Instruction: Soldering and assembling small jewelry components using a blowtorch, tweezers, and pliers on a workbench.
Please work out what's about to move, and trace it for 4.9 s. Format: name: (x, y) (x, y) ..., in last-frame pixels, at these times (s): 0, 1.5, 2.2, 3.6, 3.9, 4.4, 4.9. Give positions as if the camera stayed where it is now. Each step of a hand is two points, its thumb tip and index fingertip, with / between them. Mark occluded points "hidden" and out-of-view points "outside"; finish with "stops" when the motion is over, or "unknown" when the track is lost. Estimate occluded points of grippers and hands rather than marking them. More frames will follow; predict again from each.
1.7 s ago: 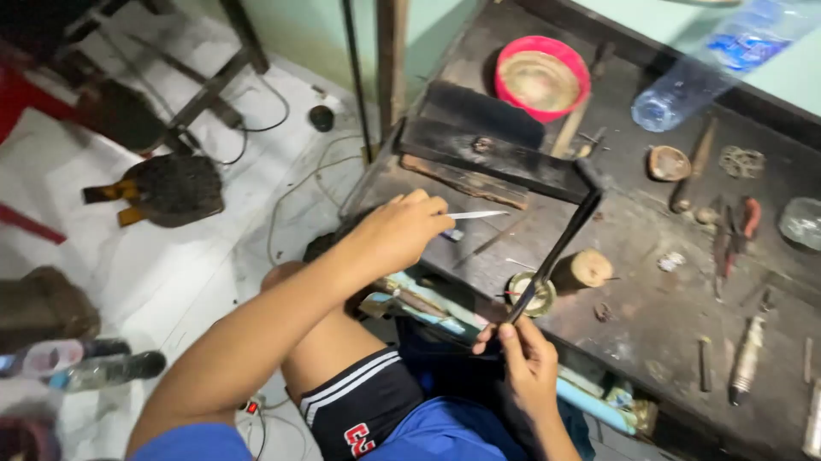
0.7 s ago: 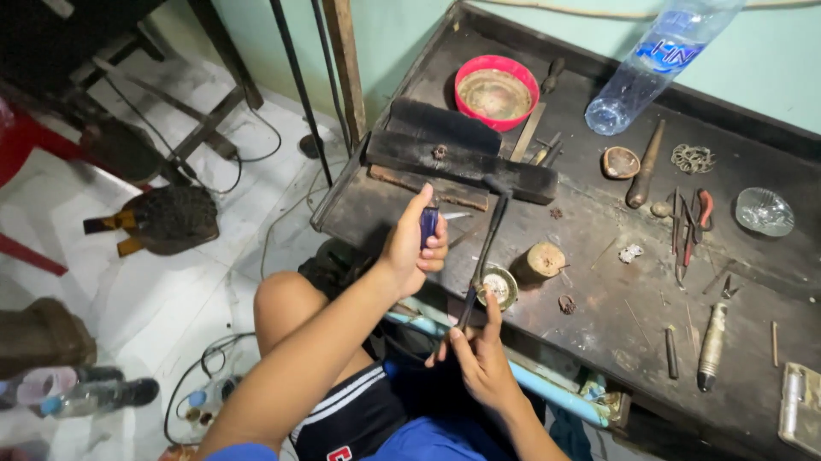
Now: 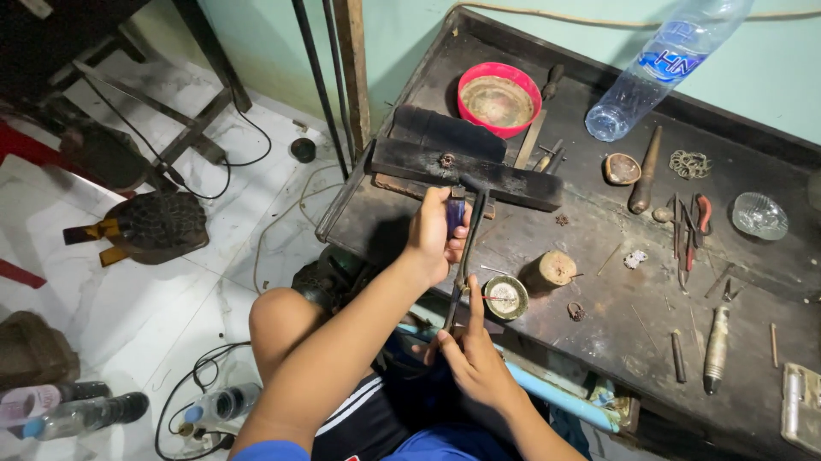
metal blowtorch with bent nozzle: (464, 260) (435, 240) (402, 210) (412, 213) (424, 205) stops
blue lighter: (455, 215) (370, 213) stops
left hand: (447, 189)/(465, 221) (429, 293)/(425, 272) (382, 260)/(383, 224) (393, 262)/(397, 230) (404, 249)/(410, 215) (411, 252)/(419, 221) (405, 251)/(413, 221)
right hand: (441, 331)/(473, 277) (416, 313)/(441, 252) (559, 338)/(553, 327) (616, 326)/(616, 320) (617, 325)/(616, 321) (614, 323)/(610, 321) (612, 321)/(607, 319)

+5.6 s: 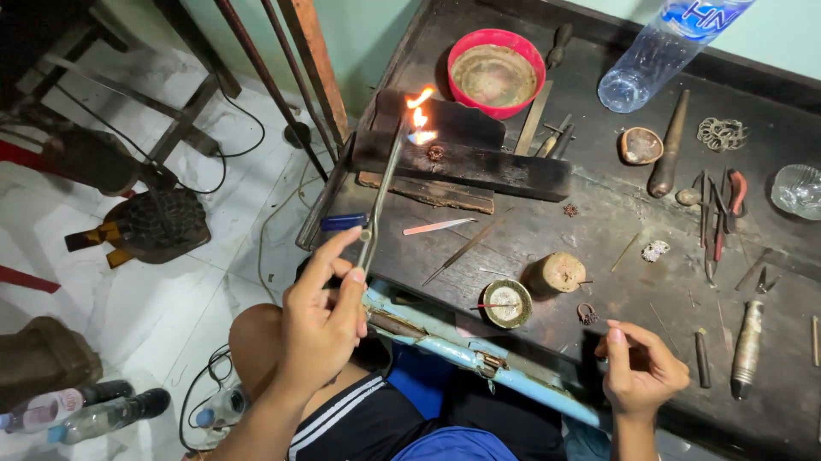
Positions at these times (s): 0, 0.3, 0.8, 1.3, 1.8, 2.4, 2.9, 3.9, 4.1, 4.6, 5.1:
metal blowtorch with bent nozzle: (375, 222) (404, 219) (404, 223) (380, 219) (398, 217) (390, 219) (399, 220) stops
left hand: (357, 272)/(360, 233) (381, 277)/(388, 238) (376, 284)/(385, 246) (357, 276)/(364, 234) (375, 271)/(382, 233) (367, 273)/(375, 234) (372, 275)/(382, 236) stops

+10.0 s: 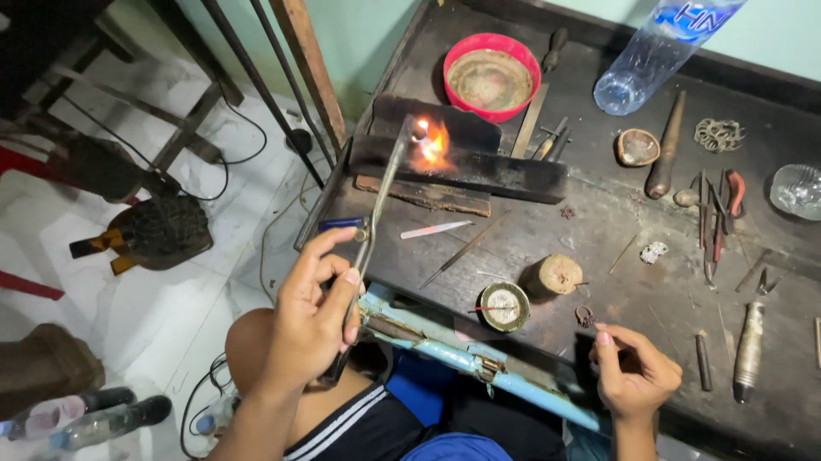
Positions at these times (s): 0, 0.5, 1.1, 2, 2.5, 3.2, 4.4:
metal blowtorch with bent nozzle: (373, 223) (410, 234) (385, 222) (408, 230) (418, 233) (356, 227) (367, 223)
left hand: (356, 272)/(356, 233) (377, 289)/(393, 252) (362, 277)/(367, 240) (375, 290)/(389, 251) (384, 290)/(402, 253) (338, 280)/(336, 239) (351, 273)/(349, 235)

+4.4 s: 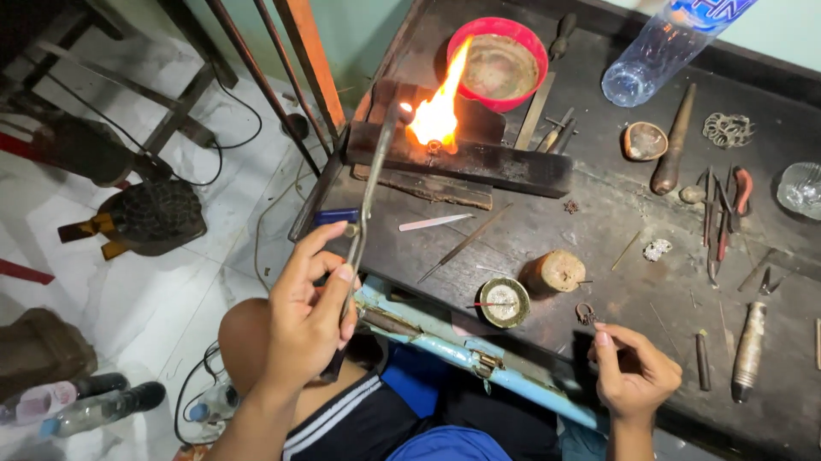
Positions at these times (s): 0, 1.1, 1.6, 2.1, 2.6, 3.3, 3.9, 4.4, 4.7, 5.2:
metal blowtorch with bent nozzle: (364, 215) (418, 231) (364, 215) (359, 217) (369, 223) (373, 228) (378, 224) (382, 226) (383, 226) (435, 236)
left hand: (348, 267)/(346, 227) (385, 287)/(400, 252) (348, 266)/(345, 229) (343, 268)/(340, 230) (350, 277)/(350, 239) (353, 282)/(353, 245) (358, 278)/(361, 240) (360, 282)/(364, 244) (363, 281)/(367, 243) (402, 302)/(427, 263)

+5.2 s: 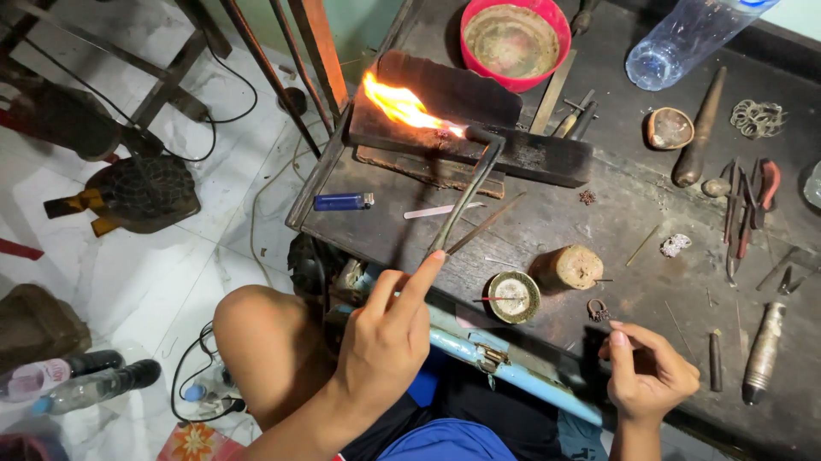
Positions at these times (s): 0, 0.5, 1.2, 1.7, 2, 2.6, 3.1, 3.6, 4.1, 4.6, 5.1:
metal blowtorch with bent nozzle: (448, 228) (458, 230) (458, 232) (457, 233) (445, 232) (449, 232) (448, 232) (449, 231) (438, 229) (371, 219) (362, 211)
left hand: (410, 297)/(439, 257) (419, 301)/(448, 262) (418, 300)/(450, 262) (418, 302)/(451, 267) (412, 295)/(434, 257) (410, 299)/(438, 263) (411, 296)/(437, 260) (410, 297)/(437, 261) (409, 288)/(425, 257) (359, 271)/(353, 233) (353, 261)/(346, 224)

